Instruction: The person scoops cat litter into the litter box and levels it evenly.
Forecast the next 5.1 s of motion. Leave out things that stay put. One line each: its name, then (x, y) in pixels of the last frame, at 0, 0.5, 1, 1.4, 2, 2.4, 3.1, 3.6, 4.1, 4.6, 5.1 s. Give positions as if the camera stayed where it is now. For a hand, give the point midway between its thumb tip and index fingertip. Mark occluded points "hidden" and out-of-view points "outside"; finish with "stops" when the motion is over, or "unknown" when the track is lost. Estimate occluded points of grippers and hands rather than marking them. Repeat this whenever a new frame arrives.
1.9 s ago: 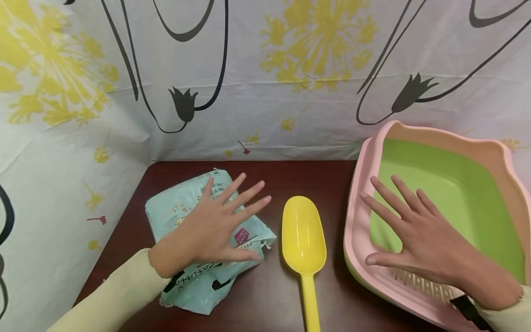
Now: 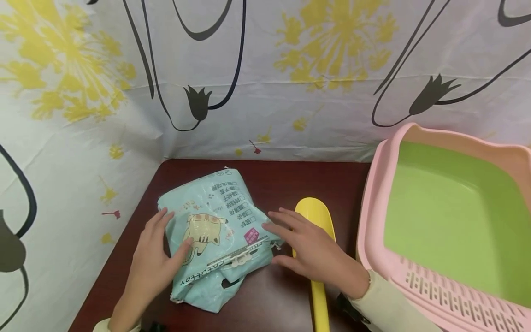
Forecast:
metal bag clip: (237, 255) (238, 256) (238, 255) (238, 253) (239, 253) (241, 247) stops
left hand: (187, 226) (181, 225) (182, 225) (182, 224) (182, 223) (186, 219) (190, 218) (193, 221) (225, 257) stops
right hand: (273, 243) (267, 248) (269, 245) (269, 241) (271, 241) (272, 236) (275, 232) (273, 231) (266, 237) (251, 249) (249, 249)

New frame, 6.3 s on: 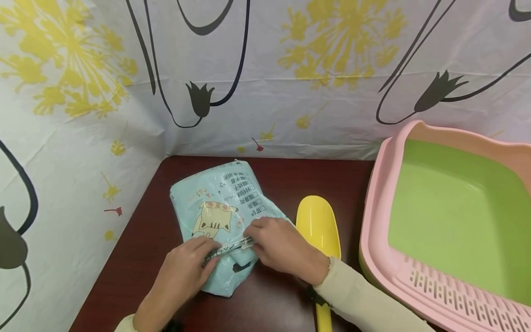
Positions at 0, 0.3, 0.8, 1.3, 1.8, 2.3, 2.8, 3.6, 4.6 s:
metal bag clip: (246, 242) (247, 241) (246, 240) (247, 242) (247, 241) (247, 239) (252, 236) (261, 230) (272, 239)
right hand: (254, 241) (254, 240) (254, 240) (256, 240) (257, 240) (259, 240) (267, 236) (275, 229) (286, 243)

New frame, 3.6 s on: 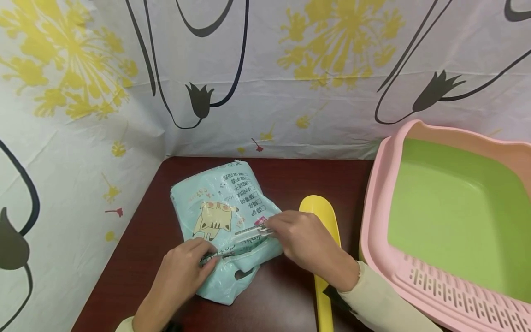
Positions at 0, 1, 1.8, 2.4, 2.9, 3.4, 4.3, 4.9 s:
metal bag clip: (261, 230) (272, 238) (283, 251) (291, 239) (296, 229) (291, 208) (289, 171) (294, 162)
right hand: (276, 228) (286, 242) (294, 256) (302, 246) (309, 235) (305, 213) (305, 171) (308, 161)

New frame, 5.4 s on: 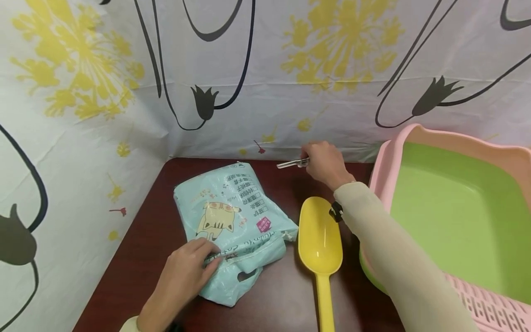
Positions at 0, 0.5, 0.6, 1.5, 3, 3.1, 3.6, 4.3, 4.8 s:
metal bag clip: (300, 161) (307, 170) (308, 172) (307, 188) stops
right hand: (312, 162) (319, 169) (319, 172) (318, 184) (322, 186) (322, 186) (323, 186) (313, 200) (302, 221)

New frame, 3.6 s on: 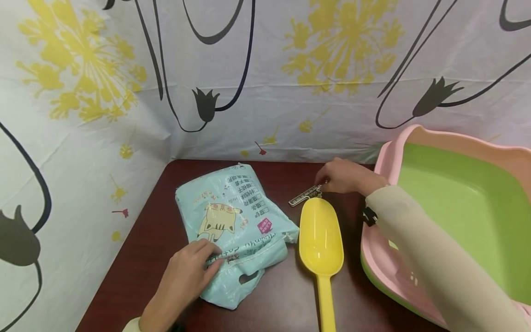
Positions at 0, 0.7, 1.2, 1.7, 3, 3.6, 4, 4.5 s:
right hand: (323, 187) (313, 200) (303, 222) (298, 230) (291, 229) stops

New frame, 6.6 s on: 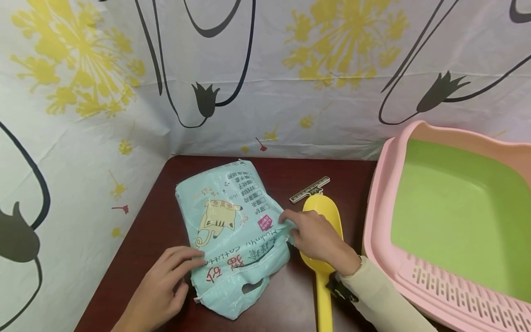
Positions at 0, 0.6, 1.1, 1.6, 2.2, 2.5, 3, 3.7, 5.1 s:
light blue cat litter bag: (231, 233) (232, 234) (232, 235) (232, 233) (232, 232) (232, 229) (229, 213) stops
left hand: (202, 269) (218, 271) (218, 273) (216, 269) (204, 264) (203, 260) (200, 257) (199, 237) (204, 216)
right hand: (292, 227) (291, 228) (291, 228) (292, 228) (292, 226) (291, 225) (290, 224) (286, 229) (286, 213)

